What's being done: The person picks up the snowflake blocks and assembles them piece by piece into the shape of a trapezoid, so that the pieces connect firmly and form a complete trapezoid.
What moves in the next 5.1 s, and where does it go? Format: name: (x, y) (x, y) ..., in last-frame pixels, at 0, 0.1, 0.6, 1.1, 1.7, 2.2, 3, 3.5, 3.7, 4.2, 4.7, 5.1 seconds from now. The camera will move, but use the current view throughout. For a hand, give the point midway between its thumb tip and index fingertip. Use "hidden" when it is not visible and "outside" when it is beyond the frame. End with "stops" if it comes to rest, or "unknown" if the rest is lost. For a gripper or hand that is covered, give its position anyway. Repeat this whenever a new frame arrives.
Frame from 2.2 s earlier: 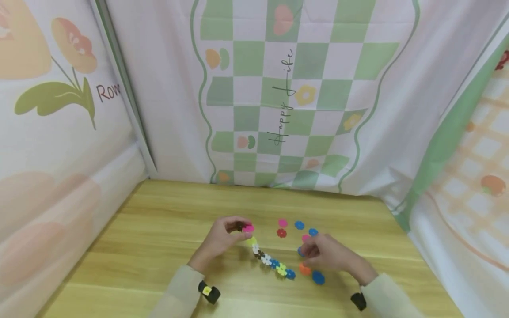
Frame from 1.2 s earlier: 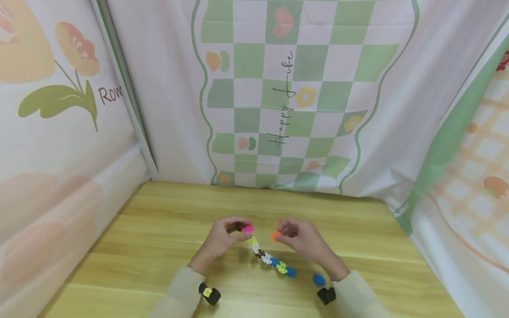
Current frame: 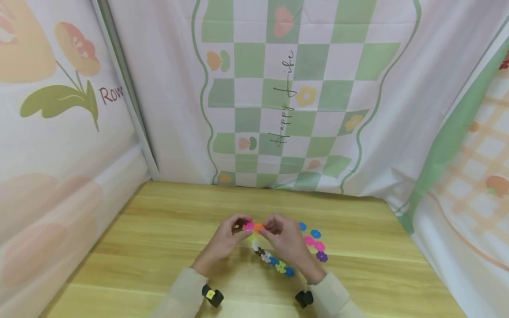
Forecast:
orange snowflake block: (258, 227) (258, 227) (257, 227) (256, 227) (254, 228) (255, 227) (255, 234) stops
blue snowflake block: (320, 280) (320, 280) (320, 280) (320, 280) (320, 280) (320, 280) (320, 280) (322, 283) (317, 274) (277, 237) (264, 238) (262, 240)
left hand: (263, 224) (263, 224) (262, 224) (262, 224) (261, 225) (264, 227) (268, 237) stops
right hand: (269, 230) (269, 229) (269, 229) (268, 230) (265, 232) (267, 232) (318, 252) (331, 284) (324, 274) (288, 237) (275, 235) (274, 236)

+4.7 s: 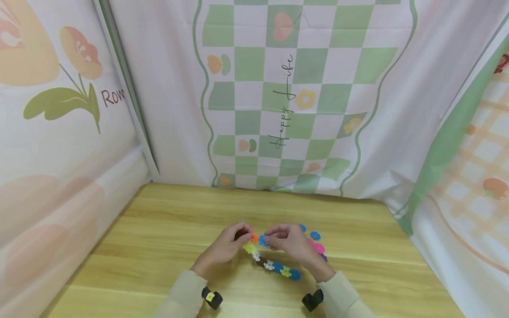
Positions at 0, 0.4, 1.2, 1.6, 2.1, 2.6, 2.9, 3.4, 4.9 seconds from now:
red snowflake block: hidden hidden hidden hidden hidden (282, 237) (281, 237) (271, 239) (264, 239)
left hand: (264, 235) (266, 238) (266, 241) (267, 242) (273, 248) (272, 246) stops
right hand: (275, 237) (274, 238) (275, 239) (274, 240) (277, 239) (295, 236) (292, 241) (282, 238) (305, 238)

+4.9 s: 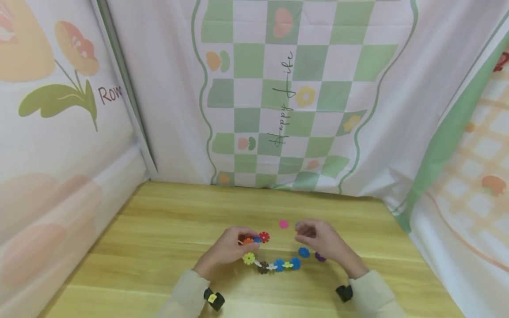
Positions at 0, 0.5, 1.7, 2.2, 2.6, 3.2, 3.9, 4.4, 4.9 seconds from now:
orange snowflake block: (248, 241) (248, 241) (249, 240) (250, 240) (248, 240) (247, 249) (247, 260) (246, 257) hidden
red snowflake block: (264, 237) (264, 236) (266, 237) (266, 238) (264, 237) (256, 239) (256, 238) (254, 235) (252, 233)
blue snowflake block: (304, 253) (303, 252) (283, 234) (274, 236) (272, 237) (265, 237) (263, 237) (262, 234) (260, 231)
pink snowflake block: (283, 224) (283, 224) (283, 224) (283, 224) (283, 224) (283, 225) (283, 225) (280, 224) (269, 224)
right hand: (305, 236) (313, 255) (295, 231) (287, 234) (285, 233) (285, 226) (293, 225) (291, 224) (283, 225)

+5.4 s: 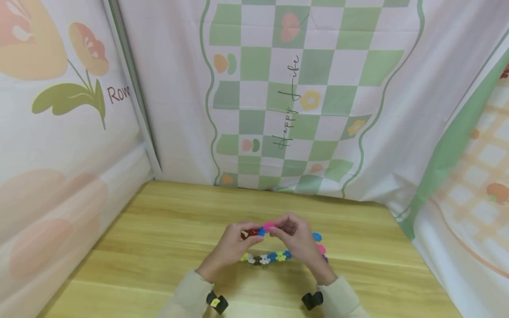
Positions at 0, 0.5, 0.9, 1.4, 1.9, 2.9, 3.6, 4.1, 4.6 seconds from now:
multicolored snowflake block chain: (251, 259) (250, 262) (249, 261) (248, 262) (248, 262) (250, 262) (252, 262) (250, 265) (244, 276)
pink snowflake block: (269, 226) (265, 227) (265, 228) (266, 229) (265, 230) (268, 234) (267, 235) (266, 233) (258, 236)
blue snowflake block: hidden (305, 228) (303, 228) (302, 228) (293, 230) (277, 234) (276, 234) (275, 230) (266, 233)
right hand: (282, 228) (278, 231) (295, 225) (313, 229) (304, 227) (288, 229) (287, 229) (292, 225) (319, 240)

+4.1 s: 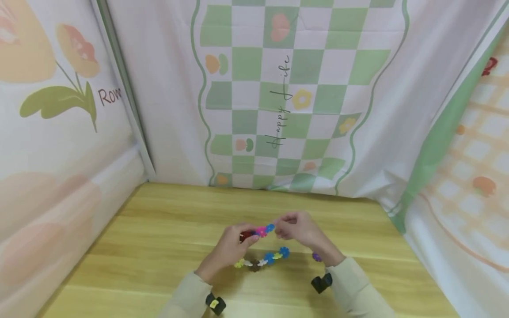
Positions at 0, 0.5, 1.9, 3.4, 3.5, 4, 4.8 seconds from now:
multicolored snowflake block chain: (246, 263) (240, 274) (239, 274) (239, 278) (239, 279) (239, 289) (251, 288)
orange snowflake block: hidden (232, 265) (232, 266) (230, 270) (231, 271) (228, 281) (240, 283)
red snowflake block: (247, 235) hidden hidden (241, 253) (241, 253) (234, 262) (241, 261)
pink snowflake block: (261, 231) (253, 234) (251, 233) hidden hidden (240, 245) (243, 243)
blue snowflake block: (270, 228) (261, 231) (258, 228) (253, 230) (252, 230) hidden hidden
pink snowflake block: hidden (303, 240) (265, 221) (256, 223) (256, 223) (247, 229) (244, 227)
blue snowflake block: hidden hidden hidden (310, 232) (310, 233) (282, 231) (253, 234)
left hand: (271, 234) (270, 234) (270, 232) (267, 229) (266, 229) (257, 230) (254, 228)
right hand: (286, 223) (313, 237) (275, 219) (321, 232) (320, 235) (293, 232) (263, 236)

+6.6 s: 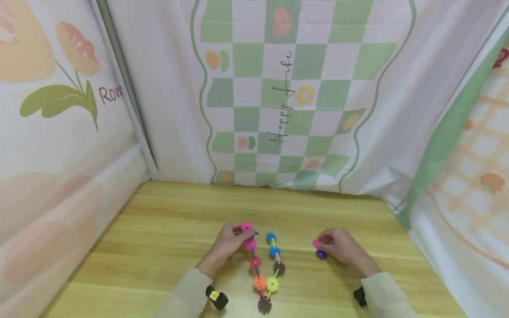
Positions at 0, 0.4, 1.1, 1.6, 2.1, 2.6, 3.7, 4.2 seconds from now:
pink snowflake block: (317, 243) (312, 244) (265, 233) (261, 234) (260, 236) (260, 233) stops
purple snowflake block: (321, 254) (321, 254) (321, 254) (321, 254) (321, 254) (321, 254) (300, 248) (268, 233)
right hand: (326, 245) (324, 244) (276, 231) (272, 230) (271, 232) (302, 226) (312, 248) (280, 236)

